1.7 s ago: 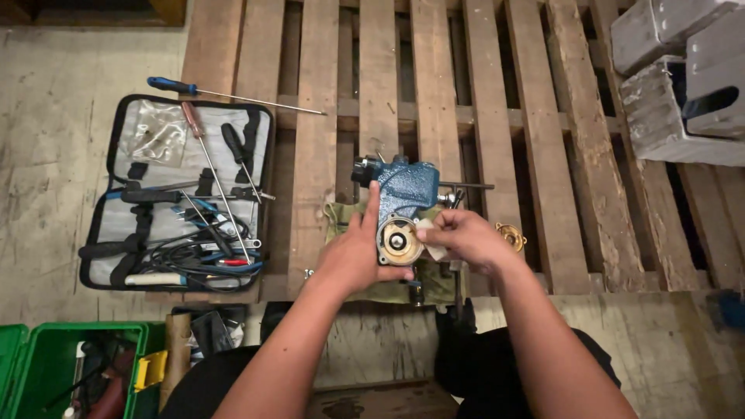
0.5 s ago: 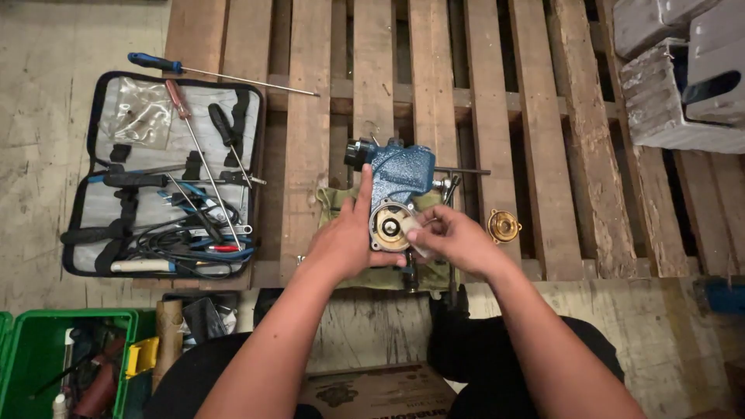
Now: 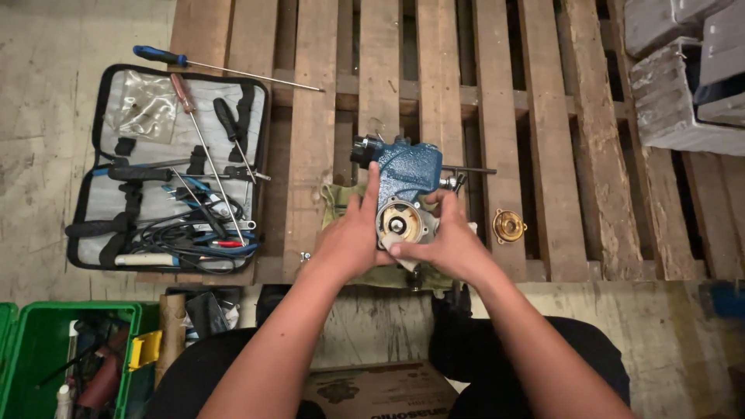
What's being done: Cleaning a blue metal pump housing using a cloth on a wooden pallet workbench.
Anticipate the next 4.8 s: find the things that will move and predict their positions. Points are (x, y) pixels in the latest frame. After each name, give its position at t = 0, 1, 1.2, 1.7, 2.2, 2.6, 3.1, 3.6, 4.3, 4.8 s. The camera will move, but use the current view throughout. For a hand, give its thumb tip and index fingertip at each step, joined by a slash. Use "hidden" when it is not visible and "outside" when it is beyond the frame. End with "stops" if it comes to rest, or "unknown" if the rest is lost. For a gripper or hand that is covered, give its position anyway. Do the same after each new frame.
small white cloth: (413, 251) (394, 240) (389, 240) (386, 241) (398, 245) (388, 242) (383, 244) (467, 233) stops
left hand: (405, 261)/(369, 165) (403, 265)/(371, 167) (400, 262)/(373, 166) (393, 262)/(374, 164) (399, 261)/(373, 164) (396, 262)/(373, 163) (390, 259)/(369, 160) (401, 262)/(366, 163) (405, 266)/(359, 162) (398, 261)/(358, 165)
right hand: (392, 254)/(427, 205) (400, 253)/(436, 201) (391, 250)/(428, 205) (387, 251)/(425, 205) (394, 254)/(435, 206) (387, 252)/(426, 204) (379, 249)/(417, 198) (368, 239)/(407, 177) (378, 212)/(416, 162) (381, 212)/(386, 205)

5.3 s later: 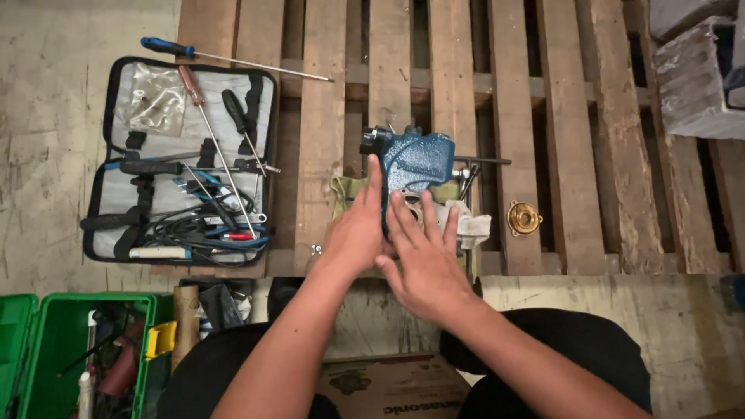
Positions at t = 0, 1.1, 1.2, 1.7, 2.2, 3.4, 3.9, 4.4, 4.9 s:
small white cloth: (468, 225) (472, 225) (474, 227) (482, 225) (467, 224) (460, 220) (463, 225) (456, 215) (463, 219)
left hand: (391, 246)/(374, 156) (395, 248)/(375, 153) (393, 241)/(372, 156) (397, 250)/(375, 156) (388, 231)/(373, 158) (422, 260)/(373, 160) (411, 257)/(372, 162) (420, 259)/(373, 160) (419, 258)/(371, 158)
right hand: (374, 259)/(388, 210) (367, 239)/(395, 194) (373, 243)/(390, 197) (386, 226)/(403, 188) (375, 255)/(374, 221) (441, 242)/(436, 231) (414, 261)/(405, 250) (437, 244)/(432, 244) (420, 248)/(423, 243)

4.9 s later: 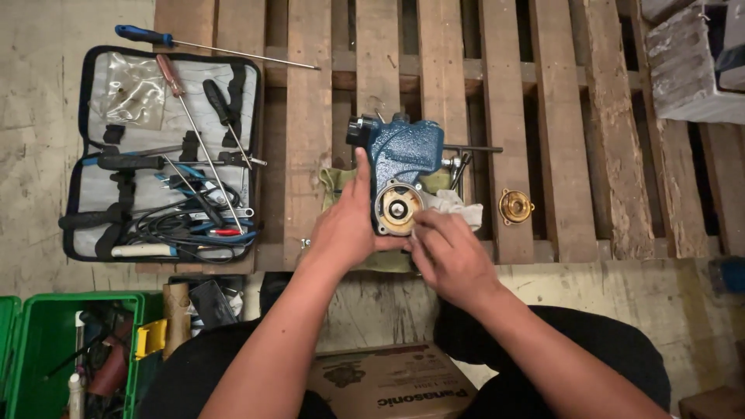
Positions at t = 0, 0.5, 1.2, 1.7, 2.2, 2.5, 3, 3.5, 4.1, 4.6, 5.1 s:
small white cloth: (454, 208) (444, 204) (455, 208) (453, 215) (454, 216) (456, 215) (443, 208) (455, 201) (477, 210) (475, 209) (436, 212)
left hand: (409, 250)/(358, 148) (410, 253)/(357, 149) (413, 254)/(360, 149) (384, 241)/(360, 151) (399, 246)/(356, 153) (402, 247)/(360, 149) (412, 251)/(356, 148) (416, 250)/(370, 148) (408, 245)/(375, 147) (409, 247)/(375, 149) (413, 252)/(374, 148)
right hand: (410, 239)/(414, 234) (424, 235)/(415, 228) (417, 240)/(415, 228) (399, 259)/(391, 247) (405, 251)/(397, 242) (404, 262)/(399, 247) (444, 229)/(444, 219) (426, 221)/(421, 212) (405, 222)/(411, 190) (408, 213)/(413, 183) (417, 202)/(416, 191)

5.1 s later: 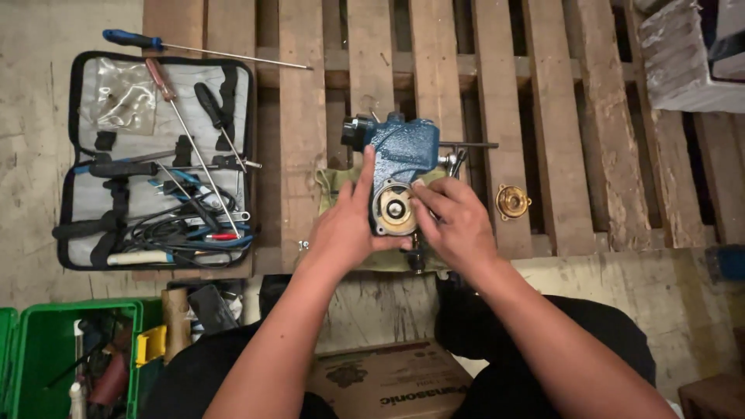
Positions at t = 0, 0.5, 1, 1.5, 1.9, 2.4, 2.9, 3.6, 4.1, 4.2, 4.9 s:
small white cloth: (433, 209) (423, 194) (444, 194) (414, 190) (417, 185) (442, 198) (420, 190) (451, 199) (455, 210) (454, 212) (455, 203)
left hand: (411, 251)/(368, 147) (410, 249)/(369, 147) (413, 252)/(371, 149) (415, 249)/(372, 146) (413, 248)/(372, 144) (412, 252)/(372, 146) (415, 249)/(371, 147) (408, 246)/(366, 143) (398, 244)/(368, 144) (392, 243)/(367, 143) (414, 245)/(367, 146)
right hand: (413, 200)/(412, 189) (411, 206)/(409, 201) (420, 216)/(418, 212) (411, 196)/(409, 188) (414, 197)/(411, 189) (425, 226)/(421, 221) (415, 203)/(413, 194) (427, 224)/(415, 219) (406, 243)/(394, 229) (405, 260)/(390, 244) (432, 228)/(420, 210)

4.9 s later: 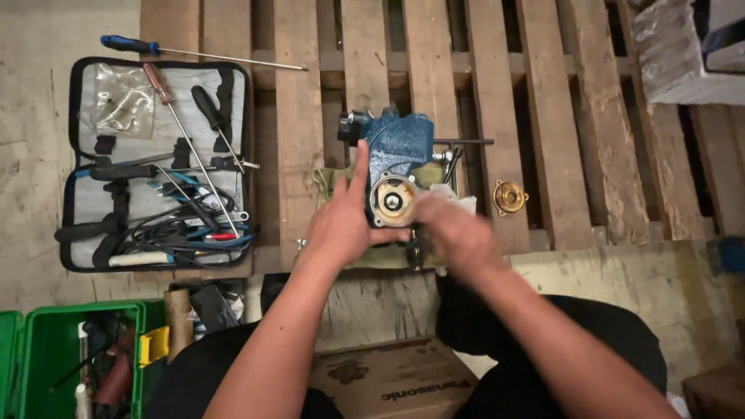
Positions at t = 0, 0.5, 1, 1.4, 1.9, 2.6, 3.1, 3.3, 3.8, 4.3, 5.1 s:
blue metal pump housing: (395, 165) (395, 166) (393, 168) (393, 167) (394, 169) (353, 167) (367, 168) stops
small white cloth: (449, 199) (450, 205) (447, 206) (450, 200) (438, 198) (425, 200) (424, 198) (449, 200) (446, 196) (450, 201) (453, 203)
left hand: (408, 241)/(360, 143) (394, 240)/(361, 144) (395, 242)/(359, 146) (405, 242)/(362, 143) (390, 256)/(381, 145) (402, 222)/(327, 166) (399, 242)/(375, 147) (385, 229)/(384, 143) stops
right hand: (426, 224)/(415, 207) (415, 223)/(404, 214) (406, 249)/(392, 238) (423, 223)/(411, 213) (438, 215)/(429, 209) (428, 211)/(417, 210) (427, 197)/(419, 196) (404, 232)/(393, 228) (414, 221)/(404, 208) (408, 233)/(399, 221) (408, 234)/(401, 222)

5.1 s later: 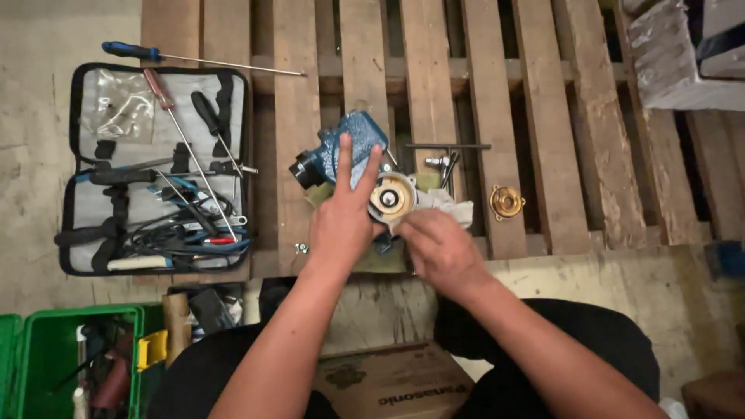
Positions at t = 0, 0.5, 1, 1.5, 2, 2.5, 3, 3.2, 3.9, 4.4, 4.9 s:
small white cloth: (448, 207) (448, 210) (446, 204) (439, 200) (448, 204) (446, 199) (430, 204) (425, 201) (457, 213) (453, 213) (402, 175)
left hand: (380, 231)/(378, 148) (377, 232)/(380, 150) (380, 233)/(379, 149) (383, 232)/(379, 150) (381, 232)/(378, 151) (380, 237)/(378, 152) (377, 240)/(378, 151) (386, 252)/(375, 152) (346, 200)/(304, 151) (342, 192)/(307, 153) (336, 196)/(302, 159)
right hand: (405, 238)/(398, 226) (400, 250)/(392, 236) (411, 234)/(399, 219) (415, 220)/(409, 207) (415, 234)/(403, 222) (414, 226)/(402, 217) (444, 193)/(434, 187) (425, 180)/(419, 178) (380, 192)/(373, 188) (375, 204)/(367, 194) (405, 169)/(393, 163)

